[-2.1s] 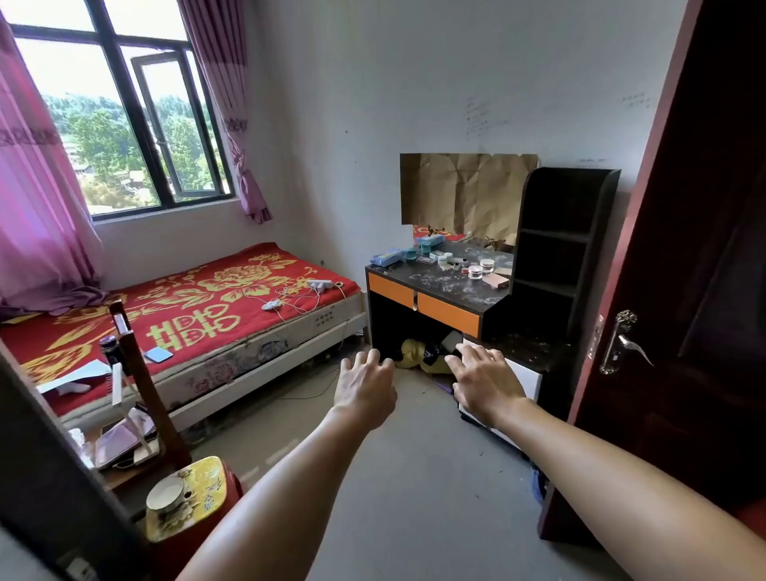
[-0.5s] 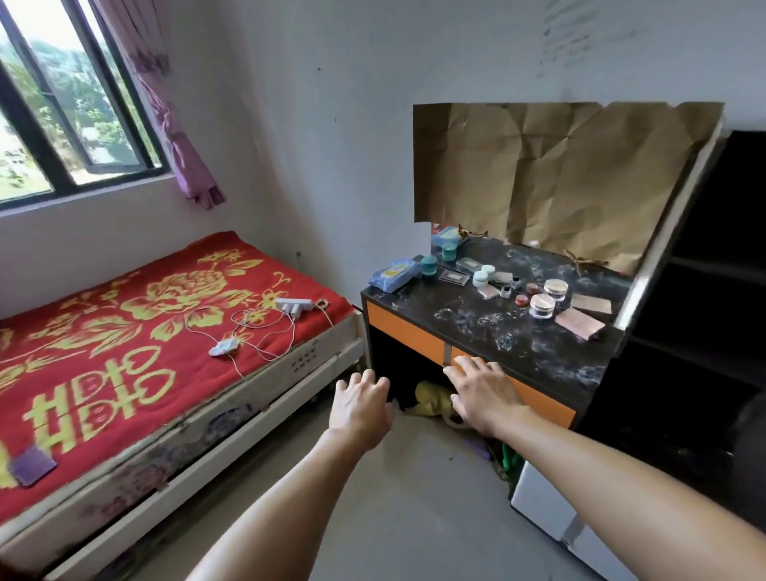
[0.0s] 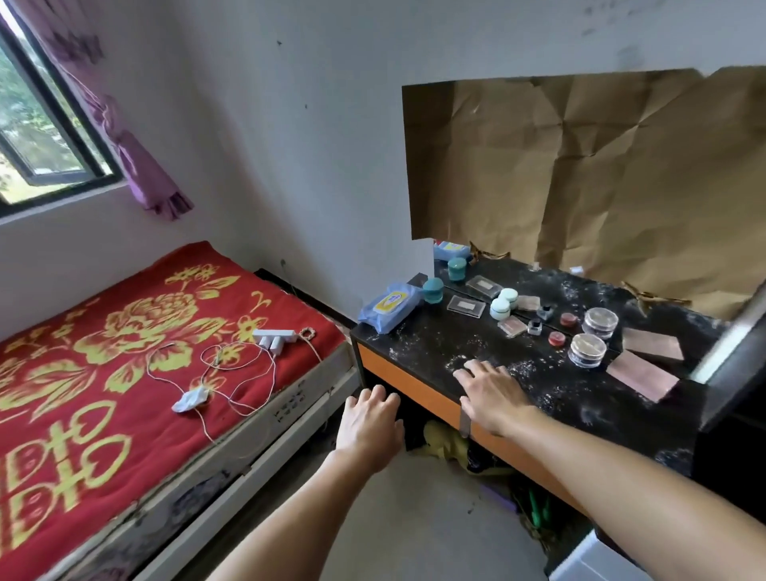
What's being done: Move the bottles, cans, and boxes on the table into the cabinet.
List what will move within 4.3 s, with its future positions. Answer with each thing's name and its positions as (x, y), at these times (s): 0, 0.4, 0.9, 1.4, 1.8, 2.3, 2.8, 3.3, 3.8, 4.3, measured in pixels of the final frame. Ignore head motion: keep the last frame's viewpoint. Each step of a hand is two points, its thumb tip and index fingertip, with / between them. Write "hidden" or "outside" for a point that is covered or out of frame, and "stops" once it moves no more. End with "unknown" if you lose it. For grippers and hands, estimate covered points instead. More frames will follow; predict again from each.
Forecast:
teal jar: (433, 290) (433, 290) (433, 290) (434, 286) (438, 292) (454, 288) (562, 327) (711, 415) outside outside
white-lidded jar: (499, 309) (499, 309) (499, 309) (493, 305) (487, 309) (498, 319) (626, 398) outside outside outside
left hand: (403, 413)/(397, 398) (394, 342)/(394, 335) (413, 295)/(413, 293) (433, 293)/(439, 279) (435, 296)/(444, 287) (451, 291)/(465, 281) (554, 337)/(583, 324) (700, 429)/(750, 420) (765, 434)/outside outside
right hand: (462, 393)/(458, 370) (449, 343)/(449, 331) (471, 309)/(475, 307) (486, 311)/(493, 299) (483, 313)/(492, 303) (485, 324)/(504, 312) (601, 400)/(641, 396) outside outside outside

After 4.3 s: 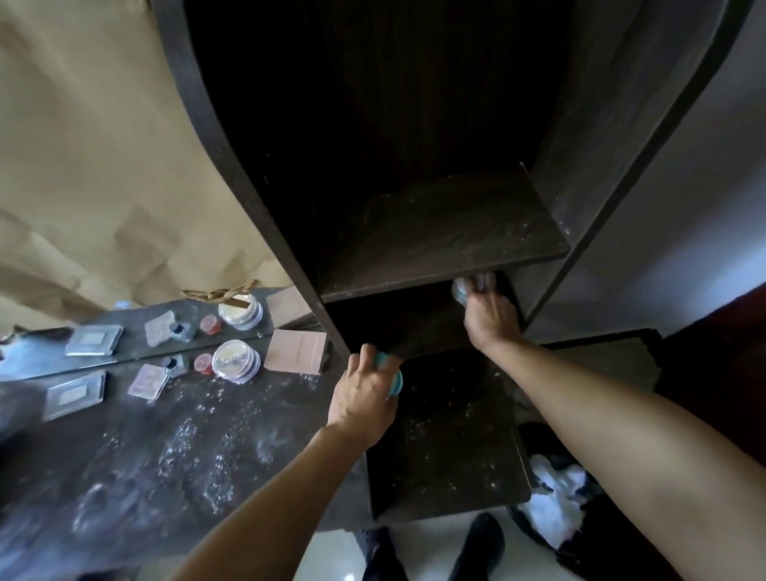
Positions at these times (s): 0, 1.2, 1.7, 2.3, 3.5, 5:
teal jar: (390, 376) (483, 305) stops
small dark glass bottle: (176, 365) (176, 365) (176, 365) (176, 365) (166, 370) (359, 454)
small red jar: (203, 363) (203, 363) (203, 363) (203, 363) (198, 393) (457, 543)
left hand: (390, 395)/(398, 351) (484, 331)/(486, 279) (293, 441)/(297, 416) outside (132, 385)/(149, 359) (350, 465)/(370, 427)
right hand: (473, 308)/(466, 268) (561, 388)/(552, 373) (399, 401)/(388, 381) (149, 507)/(145, 486) (178, 410)/(174, 396) (426, 571)/(444, 535)

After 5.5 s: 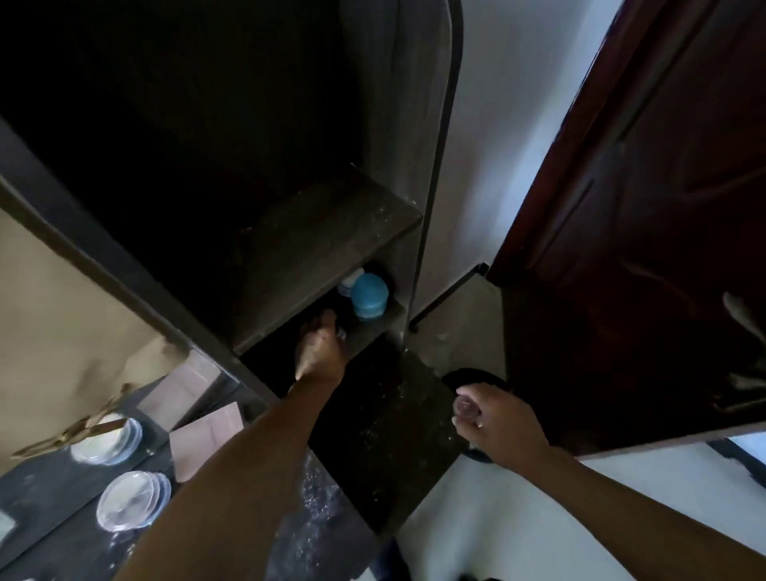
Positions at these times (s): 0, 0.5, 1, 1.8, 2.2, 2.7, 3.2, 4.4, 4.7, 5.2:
small dark glass bottle: (339, 332) (338, 308) stops
small red jar: (466, 407) (431, 364) (343, 336) stops
clear rectangular case: outside outside outside outside outside outside outside outside (315, 455) (295, 261)
small pink square compact: outside outside outside outside outside outside outside (329, 524) (433, 461) (431, 304)
left hand: (339, 337)/(330, 315) (338, 341)/(324, 317) (340, 434)/(333, 429) outside outside outside outside outside (326, 521)/(287, 439) (315, 287)/(290, 256)
right hand: (453, 415)/(454, 388) (429, 374)/(428, 357) (344, 335)/(334, 325) (300, 475)/(287, 462) outside/(173, 573) outside outside (316, 552)/(333, 542) (434, 482)/(449, 482) (436, 306)/(435, 269)

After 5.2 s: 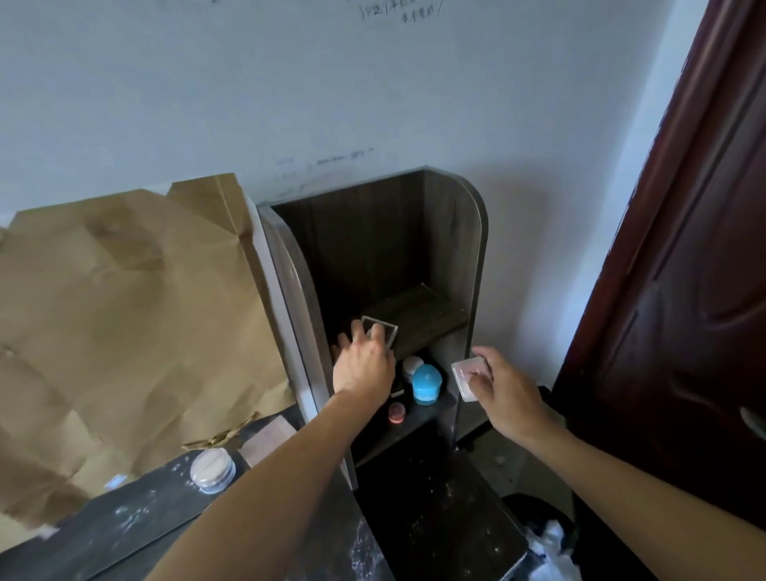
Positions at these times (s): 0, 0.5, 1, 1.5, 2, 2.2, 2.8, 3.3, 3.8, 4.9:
clear rectangular case: (378, 334) (366, 325) (351, 333) stops
small pink square compact: (470, 377) (402, 317) (381, 320) (394, 315) stops
round clear powder jar: (227, 516) (227, 516) (227, 516) (227, 516) (227, 516) (227, 516) (221, 518) (238, 536) (339, 505) (383, 403)
flat pink box: (286, 481) (286, 481) (286, 481) (286, 481) (286, 481) (286, 481) (273, 486) (312, 503) (417, 493) (478, 381)
left hand: (390, 349)/(377, 329) (386, 350)/(370, 324) (360, 384)/(352, 352) (348, 472)/(342, 474) outside outside (212, 541)/(213, 488) (237, 563)/(236, 509) (328, 524)/(341, 471) (415, 409)/(412, 403)
right hand: (471, 372)/(472, 347) (405, 310)/(401, 303) (382, 321)/(375, 302) (385, 389)/(379, 381) (302, 540)/(294, 513) (291, 526)/(288, 495) (284, 501)/(273, 466) (313, 532)/(322, 466) (408, 530)/(436, 468) (482, 406)/(483, 363)

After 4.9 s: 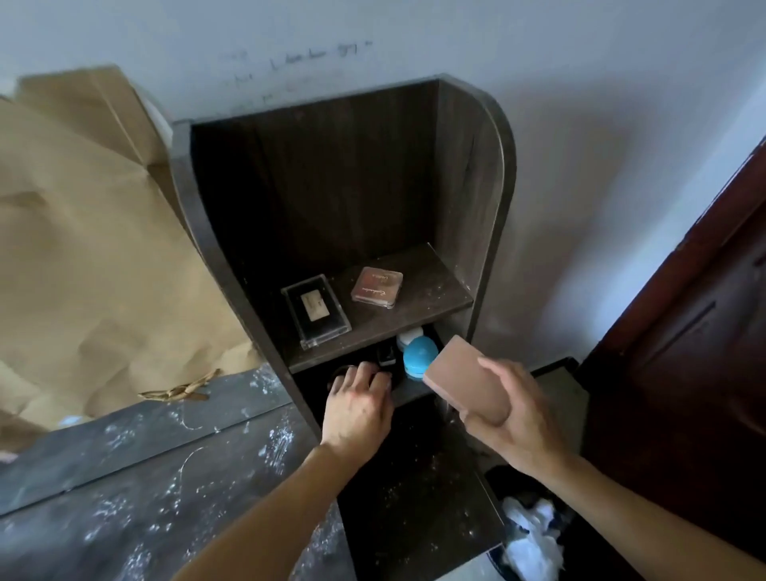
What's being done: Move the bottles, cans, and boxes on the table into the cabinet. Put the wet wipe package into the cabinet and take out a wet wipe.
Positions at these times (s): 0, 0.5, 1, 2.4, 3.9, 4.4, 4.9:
flat pink box: (468, 380) (428, 283) (405, 260) hidden hidden hidden (428, 273)
left hand: (385, 398)/(385, 388) (365, 325)/(362, 286) (350, 333)/(358, 293) outside outside outside outside
right hand: (463, 416)/(479, 359) (412, 309)/(445, 271) (384, 273)/(422, 247) outside outside outside outside

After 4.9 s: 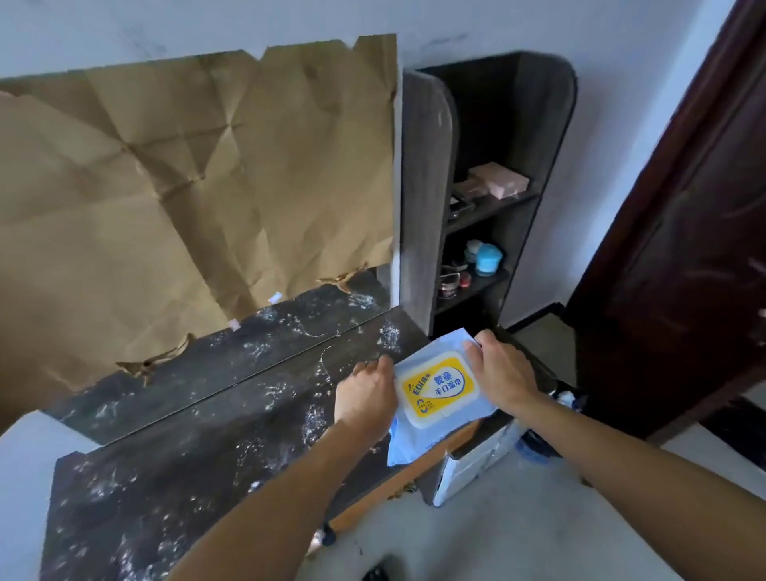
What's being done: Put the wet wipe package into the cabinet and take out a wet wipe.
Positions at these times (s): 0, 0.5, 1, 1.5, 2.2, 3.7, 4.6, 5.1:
blue wet wipe package: (436, 393) (557, 223) (527, 144) (514, 152) (519, 159) (524, 152) (516, 154) (524, 146)
white wet wipe: hidden hidden hidden hidden (484, 163) (511, 126) (540, 183) (539, 176)
left hand: (386, 370)/(385, 366) (504, 206)/(503, 207) (506, 172)/(498, 158) (490, 190)/(470, 179) (489, 195)/(470, 182) (496, 165)/(485, 170) (499, 186)/(495, 179) (500, 190)/(495, 185)
right hand: (471, 339)/(481, 352) (602, 187)/(605, 202) (562, 122)/(561, 141) (508, 153)/(501, 137) (498, 127)/(508, 149) (527, 106)/(518, 112) (527, 155)/(512, 156) (541, 157)/(531, 148)

